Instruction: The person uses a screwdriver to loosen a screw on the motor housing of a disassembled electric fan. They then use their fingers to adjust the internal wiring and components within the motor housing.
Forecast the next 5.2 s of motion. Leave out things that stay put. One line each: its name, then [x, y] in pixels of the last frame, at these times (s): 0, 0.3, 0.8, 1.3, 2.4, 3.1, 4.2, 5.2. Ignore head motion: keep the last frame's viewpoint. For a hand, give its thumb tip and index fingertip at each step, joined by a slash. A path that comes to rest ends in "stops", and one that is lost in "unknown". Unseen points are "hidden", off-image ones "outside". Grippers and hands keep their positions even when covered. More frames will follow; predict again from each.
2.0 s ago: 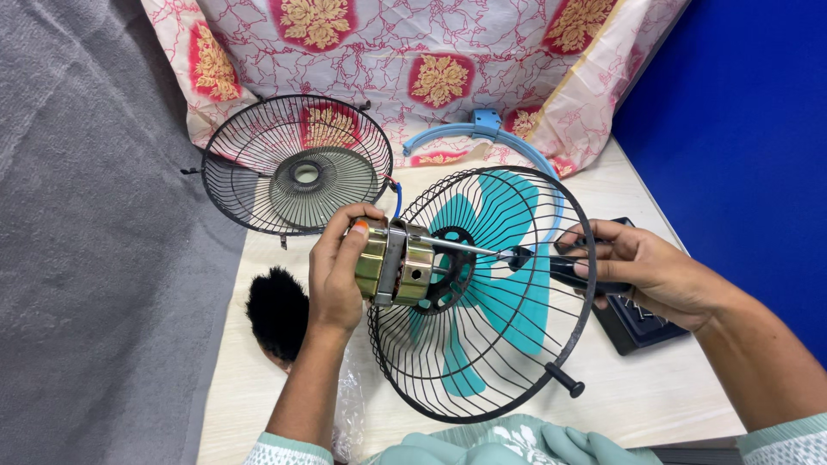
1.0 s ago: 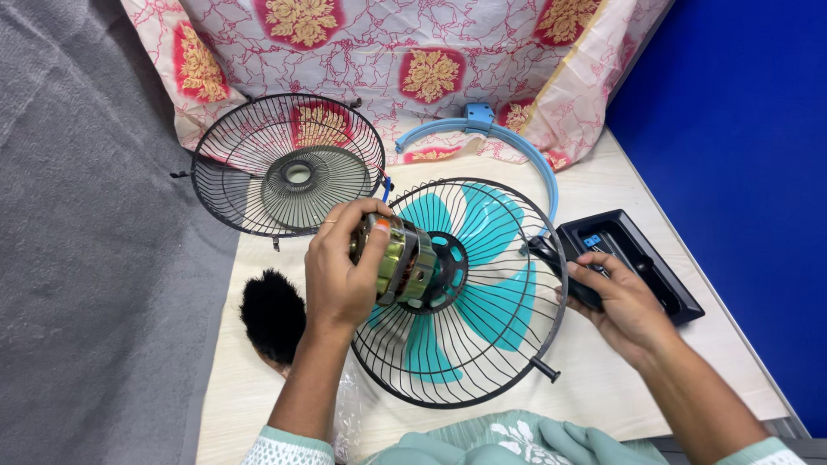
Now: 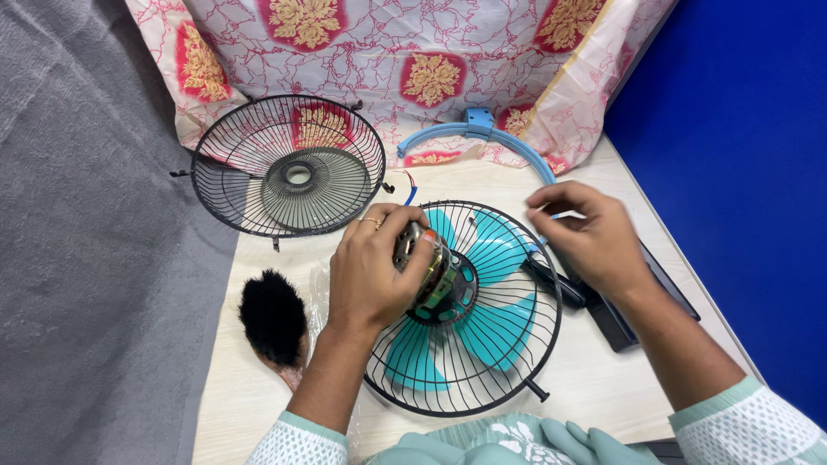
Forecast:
fan motor with wire guard and teal blades: [442, 292] [436, 311] stops
left hand: [428, 239]/[421, 227] [448, 248]/[442, 235] [445, 252]/[439, 220] [446, 256]/[444, 223] [440, 258]/[440, 225] stops
right hand: [534, 220]/[533, 208] [465, 274]/[458, 251] [467, 276]/[462, 263] [467, 254]/[454, 241] [473, 260]/[464, 237] [471, 254]/[461, 241] [471, 256]/[462, 245] [468, 266]/[463, 243]

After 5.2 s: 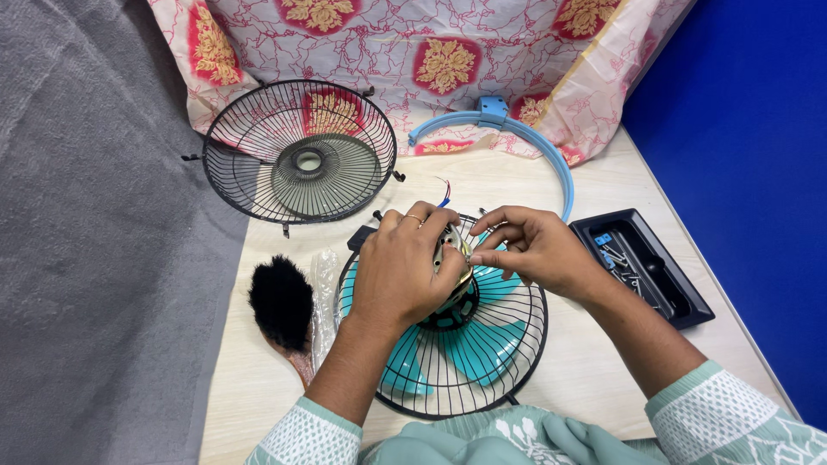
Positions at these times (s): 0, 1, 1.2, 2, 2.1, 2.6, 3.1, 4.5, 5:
left hand: [450, 252]/[447, 221] [451, 252]/[448, 223] [450, 251]/[447, 221] [463, 249]/[452, 229] [466, 252]/[451, 229] [472, 266]/[455, 232] [472, 272]/[454, 236] [471, 267]/[455, 226] [474, 253]/[453, 220]
right hand: [476, 259]/[472, 236] [478, 251]/[473, 233] [477, 260]/[471, 238] [481, 283]/[472, 267] [480, 282]/[471, 269] [478, 284]/[473, 275] [477, 277]/[472, 255] [480, 276]/[469, 237] [481, 268]/[469, 229]

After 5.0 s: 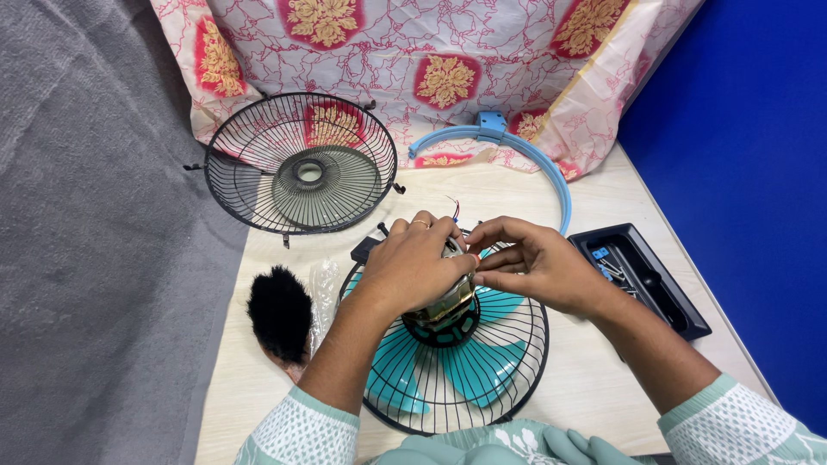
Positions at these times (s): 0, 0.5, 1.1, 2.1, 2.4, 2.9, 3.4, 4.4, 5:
left hand: [473, 266]/[452, 233] [472, 263]/[451, 239] [474, 270]/[453, 236] [465, 249]/[447, 239] [470, 248]/[447, 238] [470, 248]/[453, 234] [471, 256]/[452, 238] [472, 261]/[450, 250] [471, 260]/[446, 251]
right hand: [479, 281]/[467, 242] [479, 285]/[468, 224] [480, 286]/[471, 222] [474, 277]/[456, 230] [472, 288]/[454, 235] [477, 288]/[456, 239] [480, 284]/[461, 244] [477, 286]/[455, 242] [475, 280]/[452, 245]

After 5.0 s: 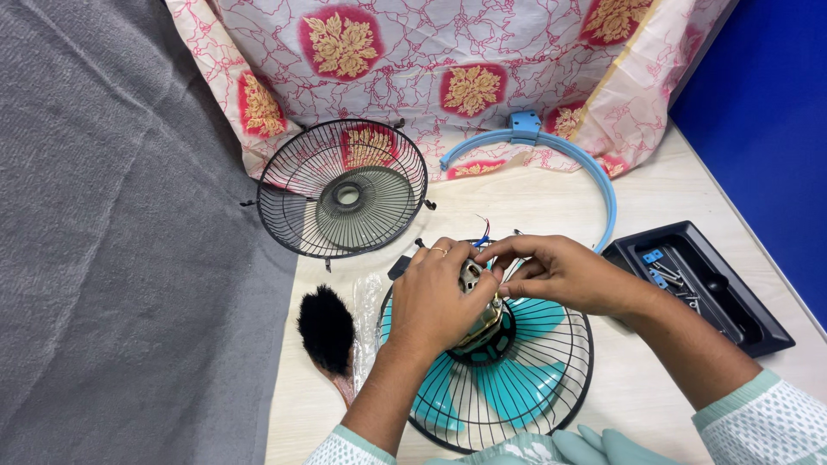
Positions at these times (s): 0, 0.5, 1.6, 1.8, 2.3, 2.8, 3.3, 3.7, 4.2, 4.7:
right hand: [502, 293]/[477, 258] [504, 294]/[481, 259] [504, 314]/[476, 257] [504, 297]/[480, 260] [502, 313]/[480, 259] [502, 292]/[485, 262] [503, 295]/[484, 262] [503, 303]/[483, 261] [504, 306]/[483, 260] [504, 309]/[482, 261]

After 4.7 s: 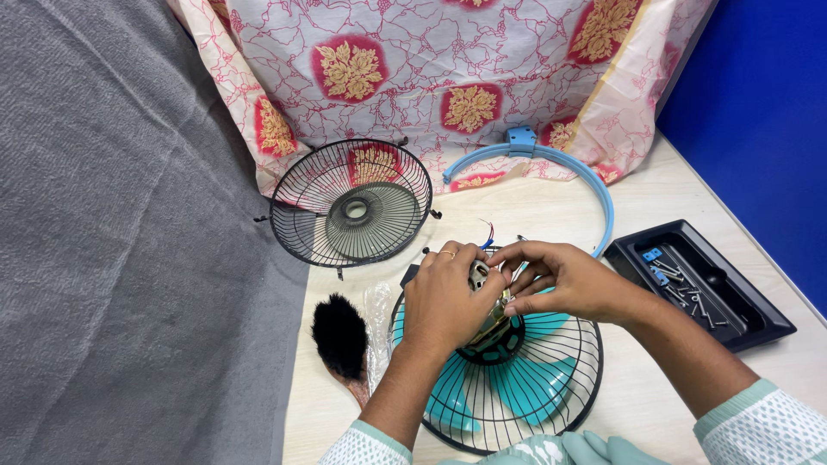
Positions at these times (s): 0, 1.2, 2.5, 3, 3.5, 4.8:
right hand: [510, 310]/[487, 264] [511, 308]/[491, 270] [511, 310]/[490, 267] [509, 299]/[492, 270] [510, 307]/[490, 269] [509, 289]/[489, 264]

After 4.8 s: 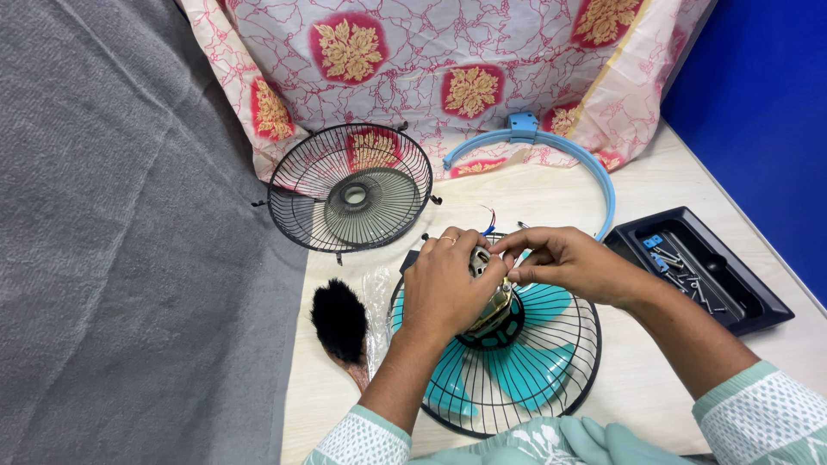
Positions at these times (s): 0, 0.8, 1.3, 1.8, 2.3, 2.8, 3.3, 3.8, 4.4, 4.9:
left hand: [499, 264]/[481, 256] [482, 250]/[483, 251] stops
right hand: [512, 275]/[491, 251] [515, 295]/[494, 254] [515, 292]/[496, 256] [516, 293]/[496, 256] [515, 294]/[493, 255] [513, 300]/[490, 254] [513, 283]/[490, 254] [513, 299]/[490, 254] [513, 290]/[491, 255] [514, 284]/[493, 253]

